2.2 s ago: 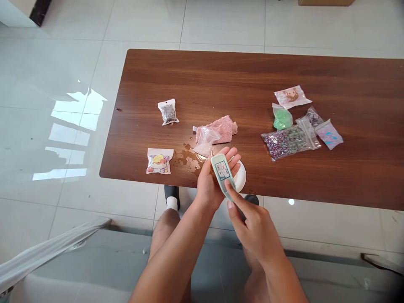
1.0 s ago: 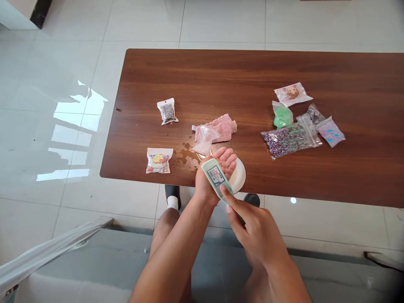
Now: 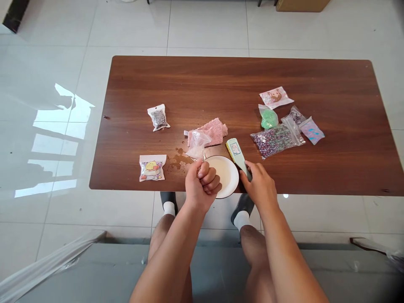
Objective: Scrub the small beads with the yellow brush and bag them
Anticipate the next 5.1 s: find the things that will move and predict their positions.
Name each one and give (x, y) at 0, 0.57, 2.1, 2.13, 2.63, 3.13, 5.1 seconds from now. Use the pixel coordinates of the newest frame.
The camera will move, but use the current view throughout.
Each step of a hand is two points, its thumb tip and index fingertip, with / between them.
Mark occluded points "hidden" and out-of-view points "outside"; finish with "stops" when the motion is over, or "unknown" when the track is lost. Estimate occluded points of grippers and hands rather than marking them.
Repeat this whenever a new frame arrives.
green brush with yellow bristles: (240, 161) (255, 161) stops
clear zip bag of pale pink beads: (198, 144) (198, 144) (198, 144) (198, 144) (193, 145) (181, 133) (178, 142)
handful of small translucent beads: hidden (224, 180) (233, 185) (234, 184) (244, 187) (246, 190) (292, 200)
left hand: (204, 159)/(199, 178) (220, 164)/(226, 169) (238, 183)/(235, 174) (223, 172)/(220, 162) (189, 148)/(185, 141) (198, 145)/(203, 136) unknown
right hand: (243, 171)/(244, 162) (248, 177)/(236, 164) (237, 174)/(230, 167) (238, 174)/(232, 167) (244, 174)/(243, 169) (246, 176)/(245, 171) (305, 190)/(307, 180)

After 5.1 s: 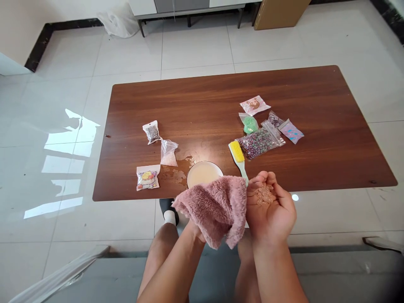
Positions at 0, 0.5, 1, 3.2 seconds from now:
pink fluffy towel: hidden hidden (228, 204) (215, 203)
handful of small translucent beads: (264, 194) (282, 208) (277, 207) hidden
right hand: (275, 185)/(274, 176) (295, 196)/(298, 189) (295, 200)/(287, 191) (227, 208)/(229, 178)

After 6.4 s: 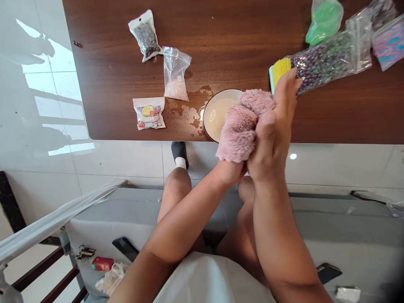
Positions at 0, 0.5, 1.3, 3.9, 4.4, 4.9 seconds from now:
pink fluffy towel: (244, 124) (252, 124) (239, 127) (258, 145) (254, 139) (250, 94)
left hand: (251, 129)/(258, 101) (256, 123)/(260, 96) (227, 104)/(259, 88) (309, 99)/(273, 137) (336, 74)/(298, 111) unknown
right hand: (271, 118)/(284, 62) (278, 114)/(296, 60) (279, 107)/(273, 115) unknown

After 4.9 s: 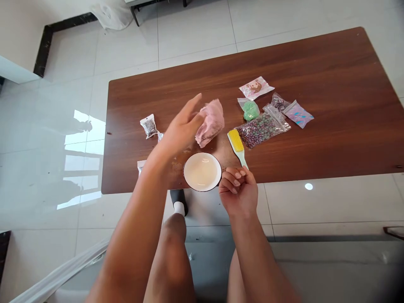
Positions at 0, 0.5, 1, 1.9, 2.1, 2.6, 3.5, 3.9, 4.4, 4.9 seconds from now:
pink fluffy towel: (215, 154) (209, 129) stops
clear zip bag of pale pink beads: (160, 136) (166, 142) (155, 160) (223, 188) (227, 189) (222, 189) (220, 188) (220, 185) (221, 185) (181, 173)
handful of small translucent beads: hidden hidden hidden (262, 175) (259, 177) (248, 181) (235, 184) hidden hidden hidden
right hand: (240, 167)/(244, 178) (239, 168)/(244, 174) (240, 164)/(243, 173) (272, 159)/(266, 170) (274, 159)/(263, 171) (261, 156)/(248, 180) (252, 164)/(241, 163) (234, 173)/(245, 152) (236, 174)/(237, 163) (242, 165)/(237, 164)

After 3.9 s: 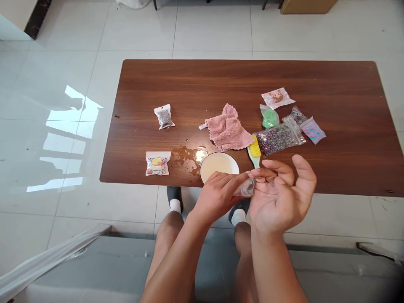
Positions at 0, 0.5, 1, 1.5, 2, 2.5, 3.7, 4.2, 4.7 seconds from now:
clear zip bag of pale pink beads: (246, 188) (246, 188) (211, 171) (181, 151) (195, 146) (199, 146) stops
left hand: (249, 194)/(250, 175) (248, 194)/(250, 175) (222, 180)/(203, 154) (189, 151)/(174, 138) (196, 155)/(184, 137) (202, 164)/(211, 155) (239, 185)/(227, 184) (238, 181)/(227, 188) (212, 150)/(215, 166)
right hand: (277, 178)/(298, 159) (284, 180)/(289, 168) (282, 171)/(274, 169) (248, 167)/(245, 164) (244, 171)/(240, 165) (245, 172)/(241, 166) (247, 172)/(241, 169) (247, 172)/(241, 169) (252, 171)/(245, 167)

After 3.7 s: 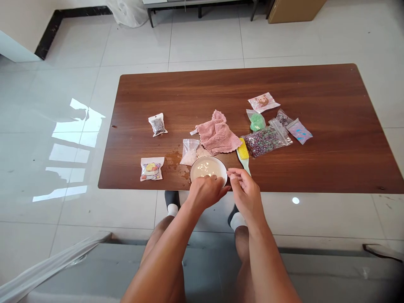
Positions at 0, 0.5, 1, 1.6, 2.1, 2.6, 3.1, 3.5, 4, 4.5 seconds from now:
pink fluffy towel: (217, 135) (217, 135) (217, 135) (217, 135) (209, 131) (298, 164) (234, 170) (234, 186) (238, 168) (231, 167)
handful of small translucent beads: hidden hidden hidden hidden (197, 172) (206, 177) (219, 187) hidden hidden hidden
left hand: (228, 186)/(217, 187) (227, 183)/(217, 191) (199, 154)/(202, 169) (195, 157)/(193, 171) (197, 158)/(196, 159) (205, 159)/(209, 156) (223, 165)/(234, 161) (222, 166)/(238, 159) unknown
right hand: (232, 174)/(228, 171) (232, 173)/(228, 171) (235, 173)/(230, 169) (233, 170)/(229, 164) (218, 138)/(213, 135) (313, 160)/(321, 169) (232, 180)/(233, 183) (234, 182)/(232, 173) (238, 171)/(261, 148) unknown

